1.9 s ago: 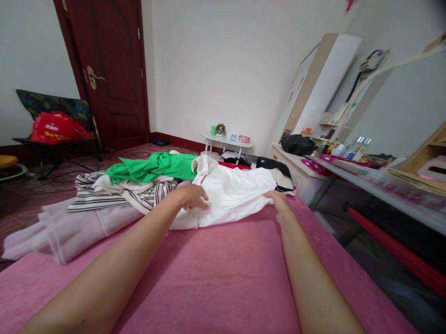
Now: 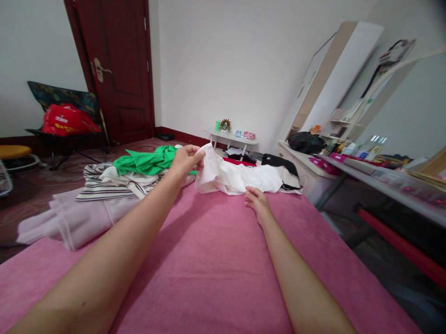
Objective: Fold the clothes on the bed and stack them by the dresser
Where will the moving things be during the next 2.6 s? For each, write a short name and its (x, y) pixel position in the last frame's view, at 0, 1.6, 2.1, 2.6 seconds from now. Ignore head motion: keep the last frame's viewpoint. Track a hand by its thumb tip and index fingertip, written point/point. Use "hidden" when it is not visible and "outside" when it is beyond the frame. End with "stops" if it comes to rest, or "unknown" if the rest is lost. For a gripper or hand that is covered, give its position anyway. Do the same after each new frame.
white T-shirt: (236, 177) (257, 185) (238, 235) (238, 237)
left hand: (209, 152)/(203, 154) (210, 148)/(207, 158) (152, 229)/(145, 229) (214, 251)/(213, 246)
right hand: (246, 192)/(247, 188) (350, 187)/(348, 180) (371, 293)/(355, 284) (318, 261)/(315, 260)

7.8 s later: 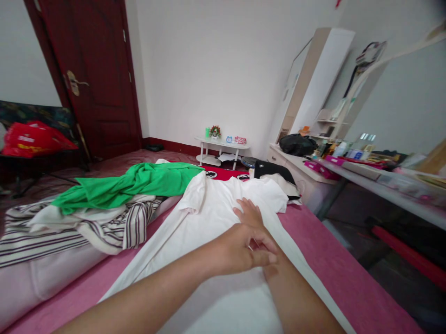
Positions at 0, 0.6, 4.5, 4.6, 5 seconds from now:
white T-shirt: (220, 223) (213, 240) (224, 235) (233, 238) (231, 231)
left hand: (279, 267)/(277, 258) (189, 193)/(187, 184) (247, 323)/(228, 326) (229, 240)/(229, 230) (224, 241)/(219, 221)
right hand: (235, 209)/(237, 200) (235, 208)/(237, 201) (227, 188)/(230, 186) (236, 185)/(238, 185) (246, 188)/(250, 182)

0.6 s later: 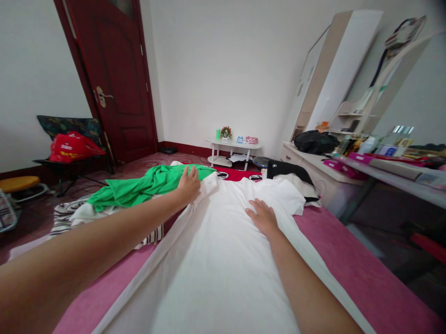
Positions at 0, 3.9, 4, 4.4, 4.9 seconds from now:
white T-shirt: (226, 241) (237, 236) (247, 239) (245, 232) (241, 229)
left hand: (202, 194)/(200, 185) (264, 328)/(243, 328) (242, 241)/(242, 231) (238, 242)/(232, 221) (237, 239)/(230, 220)
right hand: (248, 209)/(250, 202) (240, 189)/(243, 187) (249, 186)/(251, 186) (259, 189)/(263, 182) (236, 189)/(239, 186)

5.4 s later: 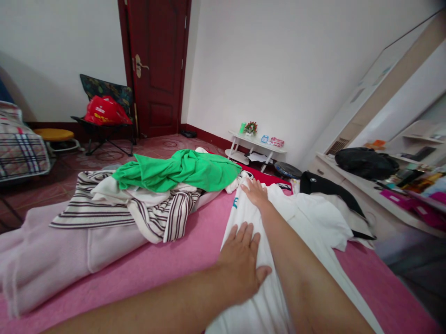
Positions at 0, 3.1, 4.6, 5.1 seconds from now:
white T-shirt: (268, 255) hidden (271, 291) (256, 265)
left hand: (275, 264)/(261, 232) (283, 258)/(279, 235) (255, 192)/(262, 191) (248, 181)/(241, 180)

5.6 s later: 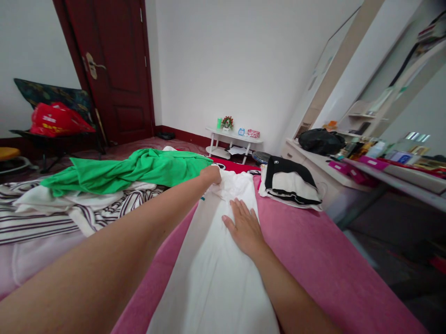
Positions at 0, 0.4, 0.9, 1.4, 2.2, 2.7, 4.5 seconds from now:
white T-shirt: (217, 244) (218, 241) (224, 230) (224, 230) (224, 230) (224, 230) (232, 270)
right hand: (225, 216)/(231, 200) (224, 216)/(233, 200) (234, 199)/(234, 200) (236, 180)/(240, 175) (248, 198)/(251, 190) (278, 290)/(267, 266) unknown

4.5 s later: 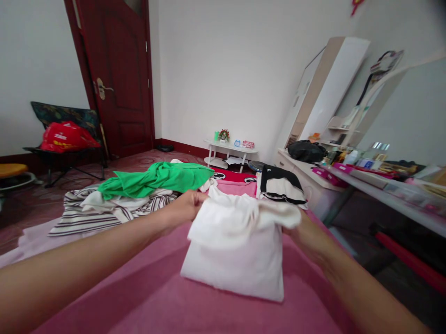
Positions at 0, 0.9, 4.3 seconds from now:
white T-shirt: (238, 241) (229, 226) (244, 202)
left hand: (220, 216)/(214, 224) (220, 207)/(206, 211) (221, 193)/(224, 200)

